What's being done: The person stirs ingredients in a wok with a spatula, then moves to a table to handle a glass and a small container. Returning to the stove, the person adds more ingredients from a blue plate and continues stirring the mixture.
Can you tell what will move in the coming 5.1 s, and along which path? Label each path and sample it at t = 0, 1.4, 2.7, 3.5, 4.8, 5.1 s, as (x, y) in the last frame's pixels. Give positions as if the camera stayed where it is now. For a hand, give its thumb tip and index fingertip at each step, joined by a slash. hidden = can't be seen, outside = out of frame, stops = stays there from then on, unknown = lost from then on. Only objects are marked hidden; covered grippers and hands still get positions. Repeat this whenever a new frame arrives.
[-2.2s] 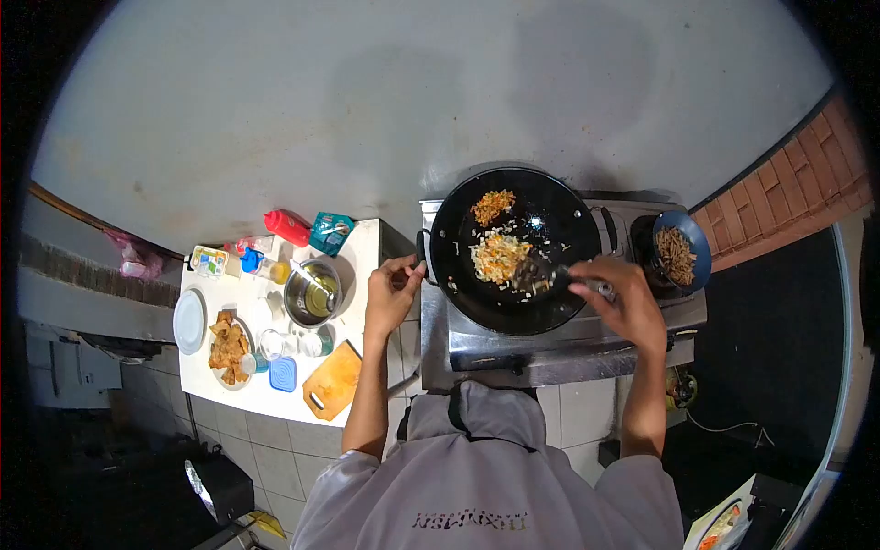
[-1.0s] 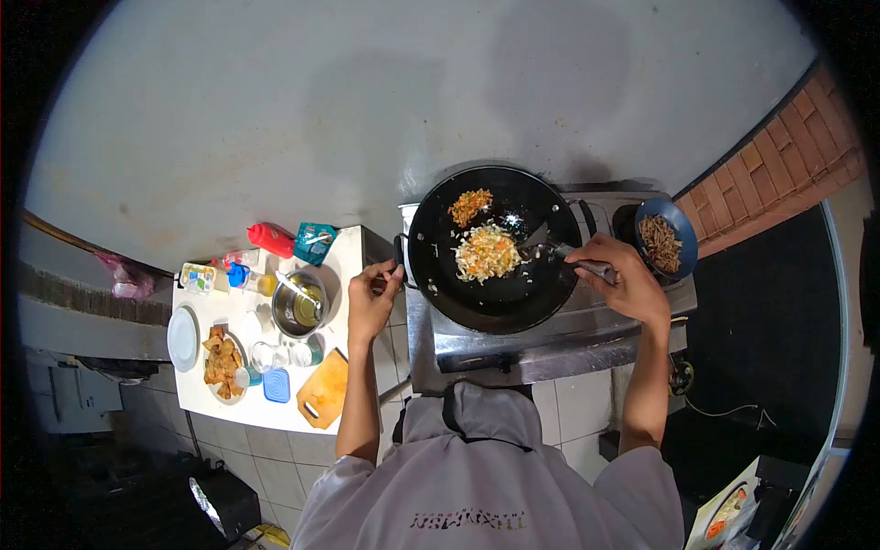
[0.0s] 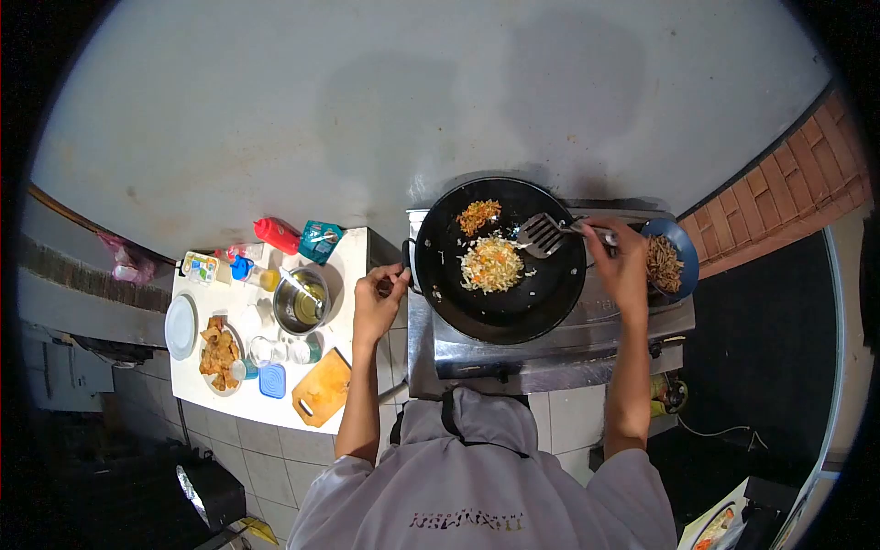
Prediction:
slotted metal spatula: (561, 232) (489, 231) (564, 243) (533, 252) (509, 247) (506, 238)
right hand: (585, 229)/(588, 221) (501, 235)/(499, 219) (567, 222)/(576, 218) (551, 228)/(557, 241) (516, 227)/(523, 225) (517, 211)/(522, 214)

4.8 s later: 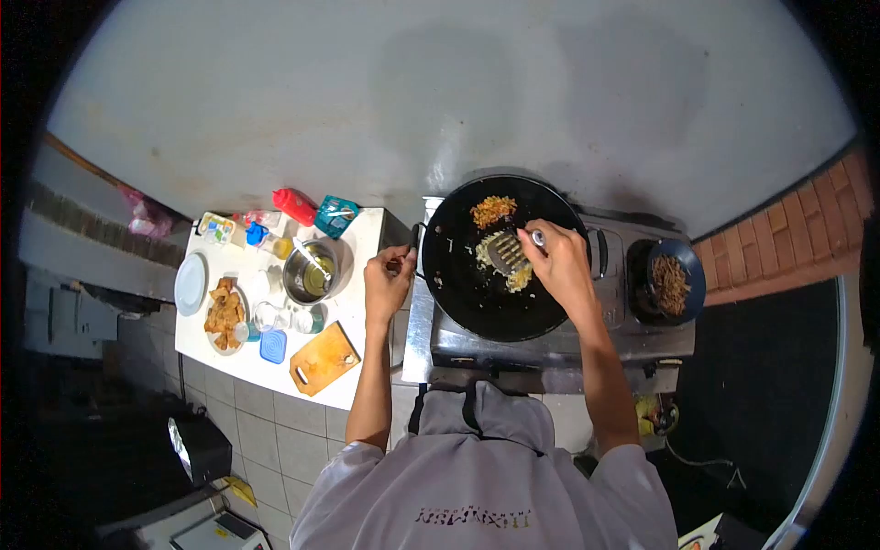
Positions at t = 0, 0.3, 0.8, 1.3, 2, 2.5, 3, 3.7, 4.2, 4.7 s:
slotted metal spatula: (513, 247) (512, 238) (568, 238) (512, 261) (566, 245) (518, 253) (530, 249) (512, 262) (519, 248) (546, 251)
right hand: (522, 229)/(530, 227) (526, 213)/(531, 216) (580, 217)/(586, 216) (521, 243)/(526, 241) (575, 219)/(584, 230) (529, 233)/(538, 239) (546, 226)/(551, 232) (521, 253)/(526, 248) (530, 221)/(538, 226) (550, 215)/(561, 223)

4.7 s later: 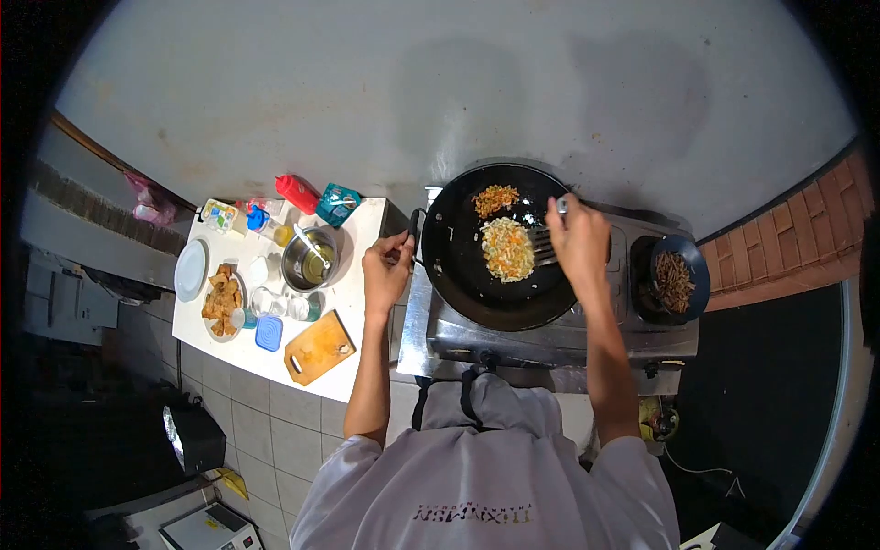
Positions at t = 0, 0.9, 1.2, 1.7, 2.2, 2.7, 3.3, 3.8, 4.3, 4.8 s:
slotted metal spatula: (547, 236) (554, 229) (515, 235) (501, 247) (507, 240) (517, 227) (523, 216) (508, 230) (548, 219) (514, 244)
right hand: (552, 199)/(562, 209) (568, 202)/(577, 212) (529, 200)/(538, 210) (519, 216)/(527, 224) (527, 213)/(534, 223) (526, 220)/(532, 214) (528, 224)/(532, 210) (521, 228)/(522, 212) (554, 213)/(560, 205) (532, 226)/(538, 229)

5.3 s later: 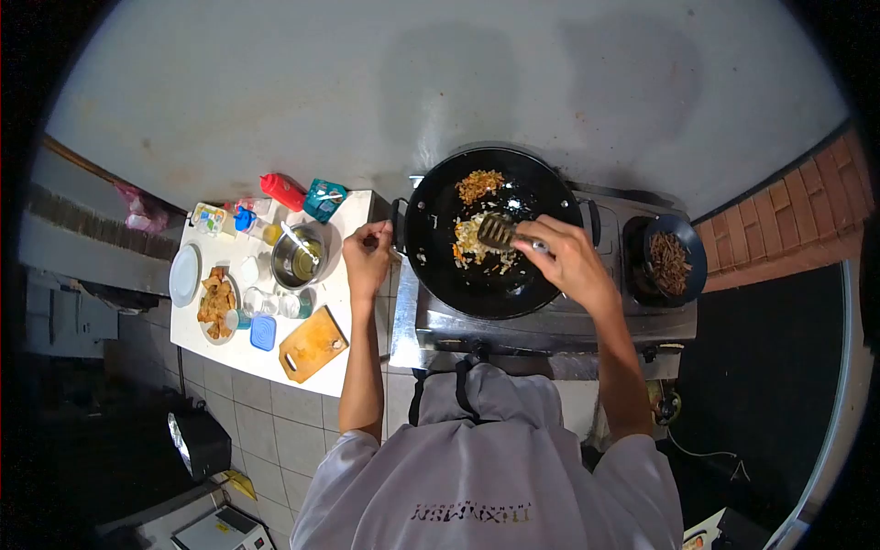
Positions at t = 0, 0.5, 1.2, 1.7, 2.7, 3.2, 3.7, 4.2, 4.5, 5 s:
slotted metal spatula: (510, 236) (545, 237) (495, 241) (500, 226) (487, 227) (534, 213) (478, 222) (510, 217) (491, 218) (502, 209)
right hand: (520, 243)/(522, 229) (554, 247)/(558, 230) (509, 230)/(510, 222) (503, 194)/(515, 193) (500, 195)/(510, 193) (546, 178)/(556, 188) (488, 194)/(496, 197) (527, 179)/(539, 191) (520, 176)/(530, 192) (513, 193)/(516, 185)

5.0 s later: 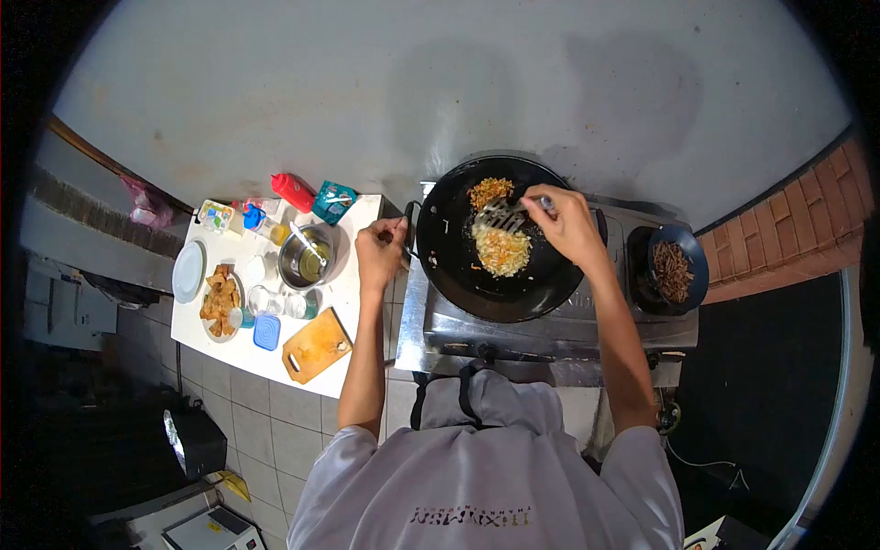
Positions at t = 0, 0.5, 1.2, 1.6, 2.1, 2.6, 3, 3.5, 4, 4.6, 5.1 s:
slotted metal spatula: (514, 214) (515, 243) (518, 227) (498, 244) (533, 210) (504, 215) (520, 208) (549, 217) (571, 259) (564, 232) (524, 220)
right hand: (526, 199)/(528, 192) (530, 229)/(535, 223) (527, 209)/(534, 204) (503, 236)/(509, 227) (547, 182)/(555, 185) (514, 208)/(515, 194) (529, 211)/(532, 196) (566, 226)/(570, 212) (600, 267)/(603, 255) (573, 190)/(581, 200) (531, 189)/(541, 192)

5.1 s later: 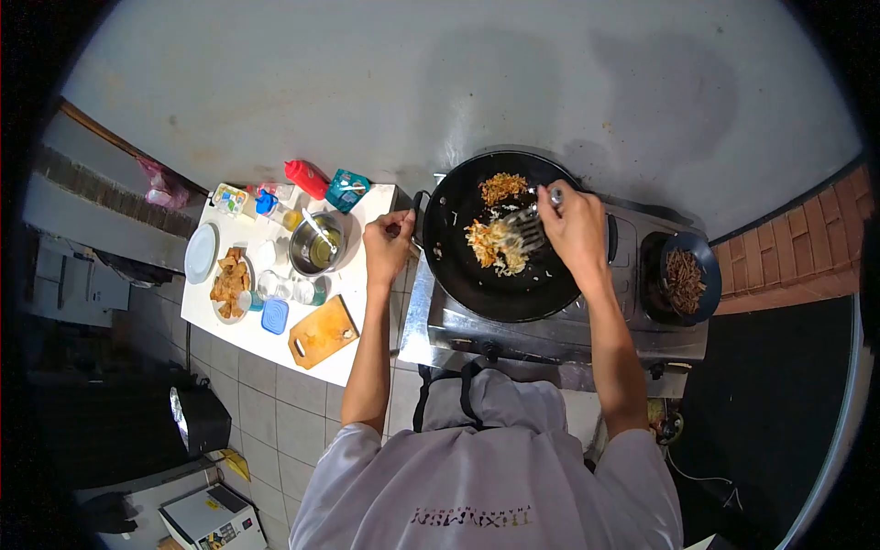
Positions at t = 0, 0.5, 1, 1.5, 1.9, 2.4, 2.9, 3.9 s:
slotted metal spatula: (532, 219) (560, 227) (539, 225) (507, 227) (526, 233) (518, 231) (539, 219) (519, 211)
right hand: (541, 187)/(551, 191) (566, 185)/(574, 194) (549, 194)/(557, 199) (516, 199)/(525, 205) (538, 198)/(546, 203) (532, 192)/(540, 196) (562, 179)/(569, 189) (524, 210)/(528, 196)

